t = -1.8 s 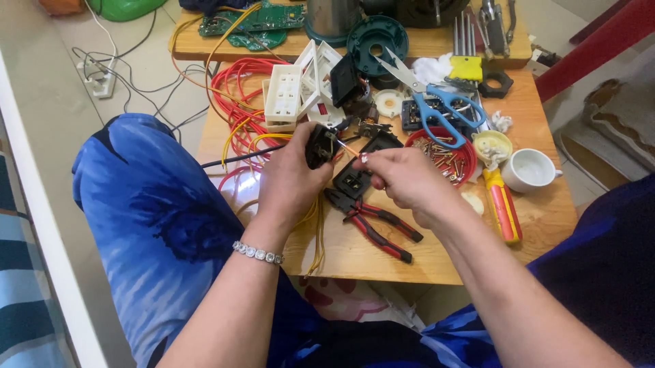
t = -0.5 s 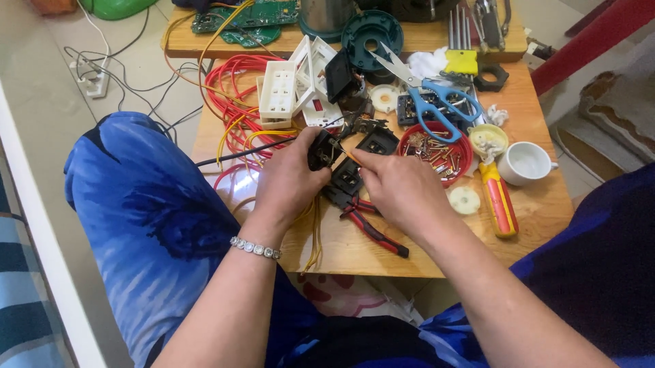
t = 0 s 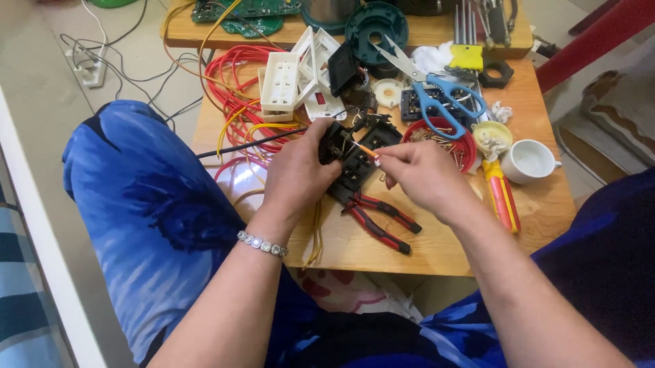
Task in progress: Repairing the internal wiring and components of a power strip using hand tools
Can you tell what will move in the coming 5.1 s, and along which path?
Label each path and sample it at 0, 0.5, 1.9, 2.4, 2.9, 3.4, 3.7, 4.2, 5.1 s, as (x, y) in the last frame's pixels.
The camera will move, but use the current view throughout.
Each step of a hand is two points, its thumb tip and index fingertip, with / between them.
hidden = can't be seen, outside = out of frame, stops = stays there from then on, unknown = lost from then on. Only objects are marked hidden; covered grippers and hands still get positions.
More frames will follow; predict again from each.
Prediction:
small orange screwdriver: (372, 153) (390, 158) (395, 165) (390, 150) (371, 146) (370, 148) (376, 155) (394, 164) (403, 169)
black power strip body with contacts: (331, 145) (342, 150) (341, 185) (321, 155) (314, 154) (316, 145) (327, 141) (346, 146) (360, 145)
red bowl of small metal parts: (439, 147) (439, 147) (418, 163) (404, 171) stops
left hand: (337, 166)/(333, 125) (339, 169)/(338, 129) (365, 179)/(356, 172) (352, 149)/(327, 124) (328, 136)/(321, 126) (332, 138)/(326, 127) (347, 144)/(337, 129) (364, 152)/(352, 138) (376, 155)/(365, 141)
right hand: (385, 162)/(378, 158) (388, 171)/(390, 166) (396, 185)/(397, 176) (397, 167)/(394, 149) (390, 154)/(377, 155) (389, 154)/(375, 160) (384, 163)/(377, 157) (397, 176)/(393, 159) (410, 176)/(393, 175)

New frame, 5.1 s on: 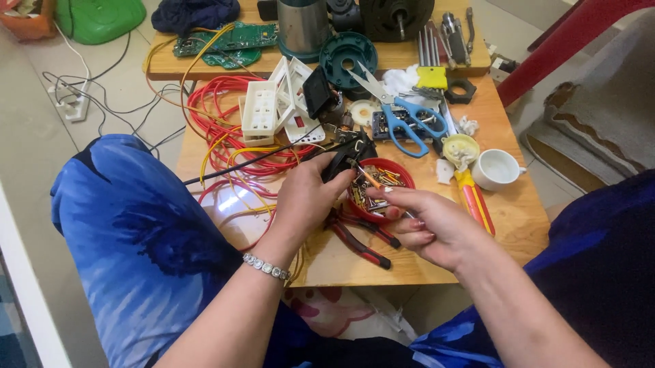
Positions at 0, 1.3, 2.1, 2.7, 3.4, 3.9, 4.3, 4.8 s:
small orange screwdriver: (380, 187) (381, 181) (385, 183) (385, 185) (391, 186) (397, 184) stops
left hand: (354, 175)/(343, 161) (350, 173)/(340, 159) (363, 191)/(346, 163) (358, 188)/(347, 160) stops
right hand: (386, 194)/(371, 193) (393, 197)/(385, 181) (390, 193)/(386, 195) (397, 192)/(383, 201) (398, 200)/(391, 184) (399, 197)/(396, 178) (402, 201)/(395, 185) (399, 199)/(396, 184)

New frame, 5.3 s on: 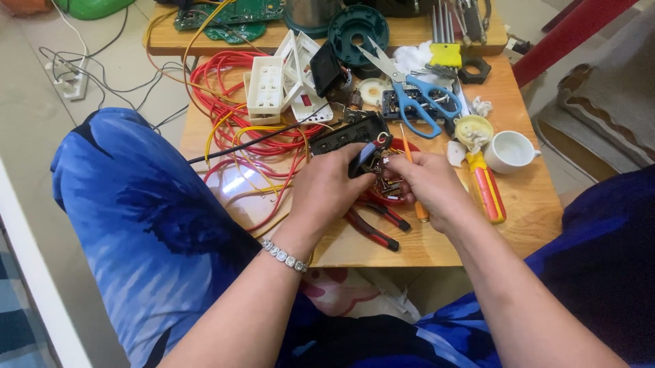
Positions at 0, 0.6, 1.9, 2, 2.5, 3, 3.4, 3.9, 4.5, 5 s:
small orange screwdriver: (411, 169) (408, 162) (408, 163) (408, 163) (408, 161) (409, 164) (404, 166) (387, 165) (384, 163) (400, 170)
black power strip body with contacts: (363, 160) (364, 163) (365, 163) (365, 163) (361, 161) (365, 162) (358, 158) (338, 149) (338, 149) (352, 152)
left hand: (369, 180)/(364, 148) (369, 182)/(363, 150) (366, 182)/(363, 149) (366, 182)/(363, 150) (365, 180)/(359, 148) (366, 179)/(365, 146) (363, 180)/(359, 146) (350, 167)/(339, 140) (349, 165)/(340, 138) (361, 170)/(354, 139)
right hand: (388, 162)/(385, 171) (386, 171)/(387, 165) (386, 170)/(385, 167) (387, 169)/(385, 165) (393, 173)/(391, 167) (382, 160)/(383, 166) (376, 168)/(378, 169) (393, 179)/(390, 162) (394, 170)/(389, 164) (412, 167)/(401, 167)

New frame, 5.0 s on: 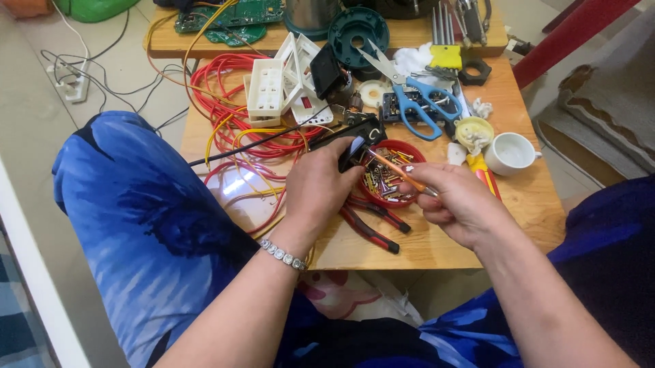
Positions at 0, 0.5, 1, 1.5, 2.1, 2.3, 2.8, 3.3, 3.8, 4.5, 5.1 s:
small orange screwdriver: (399, 172) (401, 168) (402, 169) (410, 172) (408, 171) (407, 171) (412, 174) (406, 179) (415, 181) (414, 162) (421, 160)
black power strip body with contacts: (351, 153) (359, 155) (360, 155) (360, 156) (360, 157) (360, 158) (365, 161) (365, 161) (372, 162) (372, 161) (356, 156)
left hand: (360, 172)/(354, 141) (363, 172)/(356, 142) (363, 173)/(356, 143) (364, 175)/(357, 145) (365, 174)/(356, 146) (367, 176)/(356, 148) (368, 181)/(364, 150) (365, 179)/(360, 149) (377, 181)/(374, 145) (376, 181)/(371, 146) (366, 174)/(355, 141)
right hand: (411, 169)/(401, 168) (411, 171)/(405, 183) (408, 179)/(404, 177) (413, 190)/(410, 170) (408, 186)/(398, 165) (409, 187)/(406, 172) (417, 190)/(416, 181) (406, 198)/(405, 185) (391, 163)/(386, 171) (388, 163)/(389, 163) (402, 167)/(401, 163)

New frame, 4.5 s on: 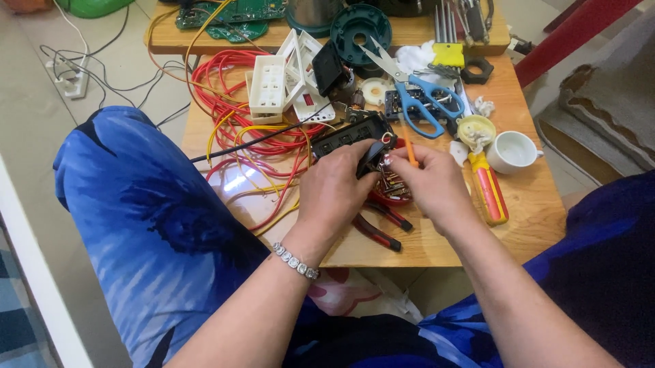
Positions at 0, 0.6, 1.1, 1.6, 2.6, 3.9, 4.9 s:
small orange screwdriver: (412, 159) (420, 157) (410, 151) (419, 146) (463, 152) (418, 150) (395, 160)
black power strip body with contacts: (370, 158) (354, 153) (343, 178) (334, 181) (338, 172) (340, 176) (338, 152)
short black cord with stripped wire ends: hidden hidden (379, 141) (389, 144) (416, 118) (240, 122) (239, 130)
left hand: (375, 178)/(370, 144) (365, 171)/(354, 138) (369, 163)/(350, 133) (375, 155)/(346, 135) (331, 148)/(326, 134) (268, 136)/(249, 125) (320, 136)/(320, 137)
right hand: (387, 161)/(388, 161) (401, 165)/(399, 161) (392, 161)/(387, 132) (399, 158)/(393, 132) (461, 115)/(448, 111) (400, 130)/(391, 125) (369, 159)/(367, 159)

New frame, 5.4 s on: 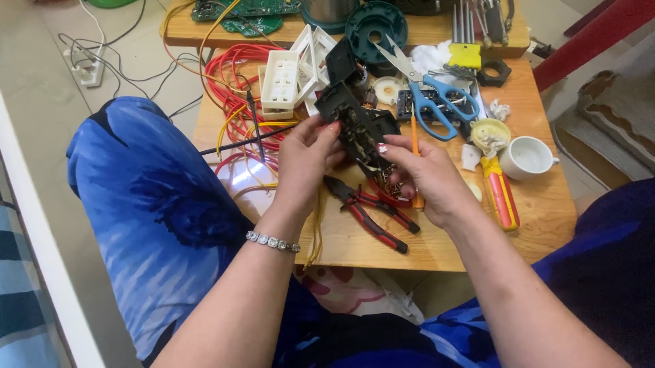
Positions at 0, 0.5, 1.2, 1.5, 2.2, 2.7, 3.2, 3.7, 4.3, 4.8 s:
small orange screwdriver: (416, 153) (416, 154) (419, 152) (418, 153) (453, 116) (380, 149) (383, 148) (382, 153) (377, 148) (382, 147)
black power strip body with contacts: (355, 131) (360, 132) (358, 129) (360, 129) (370, 118) (361, 118) (370, 126) (370, 126) (363, 121) (366, 122)
left hand: (337, 124)/(324, 115) (331, 125)/(319, 107) (323, 118)/(319, 109) (323, 115)/(321, 107) (331, 128)/(327, 113) (339, 131)/(328, 107) (339, 129)/(335, 107) (335, 126)/(331, 102) (369, 129)/(348, 80) (371, 147)/(354, 100)
right hand: (383, 149)/(386, 142) (392, 148)/(390, 149) (389, 147)/(389, 140) (389, 147)/(389, 141) (443, 113)/(429, 120) (386, 157)/(379, 139) (390, 160)/(383, 138) (380, 165)/(377, 146) (376, 159)/(376, 149) (381, 156)/(383, 151)

